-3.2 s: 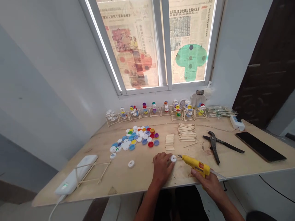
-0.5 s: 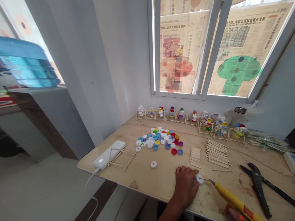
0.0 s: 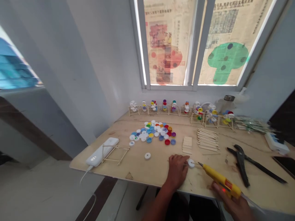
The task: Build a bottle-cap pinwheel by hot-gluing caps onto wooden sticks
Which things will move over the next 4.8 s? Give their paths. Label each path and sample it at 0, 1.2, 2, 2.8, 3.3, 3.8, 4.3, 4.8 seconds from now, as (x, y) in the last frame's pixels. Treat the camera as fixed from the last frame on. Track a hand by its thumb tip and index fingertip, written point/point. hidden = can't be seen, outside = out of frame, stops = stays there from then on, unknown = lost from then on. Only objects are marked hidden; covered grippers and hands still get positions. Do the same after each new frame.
short wooden stick: hidden hidden hidden (186, 155) (187, 159) stops
left hand: (186, 168)/(191, 159) (186, 155)/(188, 155) (187, 157)/(186, 158) (185, 156)/(186, 157) (184, 163)/(188, 161) (184, 164)/(187, 162) stops
right hand: (217, 186)/(216, 183) (215, 183)/(213, 181) (214, 183)/(212, 180) (214, 183)/(213, 179) (214, 183)/(213, 179) (213, 181)/(213, 179) stops

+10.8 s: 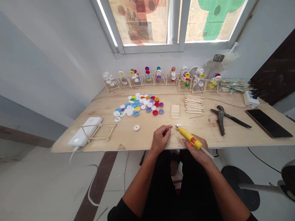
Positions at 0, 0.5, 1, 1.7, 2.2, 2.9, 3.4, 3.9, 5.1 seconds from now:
yellow hot glue gun: (190, 138) (190, 138) (190, 138) (197, 135) (205, 136) stops
right hand: (184, 140)/(188, 145) (184, 140)/(189, 146) (184, 139)/(189, 145) (187, 137)/(192, 142) (195, 138)/(197, 141) stops

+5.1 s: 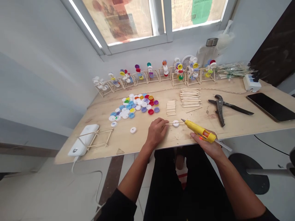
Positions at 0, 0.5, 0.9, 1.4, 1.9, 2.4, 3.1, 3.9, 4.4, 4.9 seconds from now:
white bottle cap with center hole: (133, 130) (133, 130) (133, 130) (133, 130) (133, 130) (133, 130) (133, 130) (133, 130) (132, 130) (146, 125)
short wooden stick: (171, 123) (171, 125) hidden hidden hidden hidden (172, 127) (176, 130) stops
left hand: (166, 126)/(169, 124) (169, 129)/(171, 125) (177, 133)/(177, 120) (175, 131)/(175, 120) (176, 132)/(176, 122) (176, 132)/(176, 122) (172, 129)/(172, 128) (164, 127)/(163, 129) (134, 132)/(133, 128) (146, 128)/(146, 121)

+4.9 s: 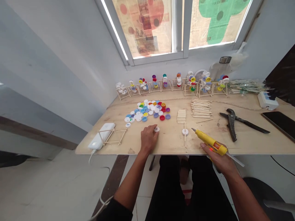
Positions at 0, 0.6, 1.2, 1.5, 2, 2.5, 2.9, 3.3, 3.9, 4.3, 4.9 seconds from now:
white bottle cap with center hole: (157, 130) (168, 126) (168, 126) (168, 126) (168, 126) (168, 126) (168, 126) (168, 126) (168, 126) (168, 126) hidden
red bottle cap: (162, 118) (163, 118) (162, 120) (161, 121) (160, 123) (160, 123) (160, 123) (160, 123) (160, 123) (160, 123) hidden
lavender-blue bottle cap: (168, 117) (168, 117) (166, 119) (165, 123) (165, 123) (165, 123) (165, 123) (165, 123) (165, 123) (165, 123) hidden
red bottle cap: (164, 110) (164, 110) (164, 110) (164, 110) (163, 108) hidden hidden hidden (166, 118) stops
purple bottle cap: (168, 110) (168, 110) (168, 110) (168, 110) (168, 110) (170, 112) (171, 117) (171, 117) (163, 118) (164, 130) hidden
left hand: (157, 132)/(158, 126) (164, 120)/(165, 119) (164, 122)/(165, 123) (163, 125)/(164, 124) (167, 112)/(167, 110) (168, 115)/(170, 115) (169, 120)/(170, 121) (171, 121)/(173, 118) (166, 122)/(166, 116) (165, 133)/(165, 130) (168, 131)/(172, 125)

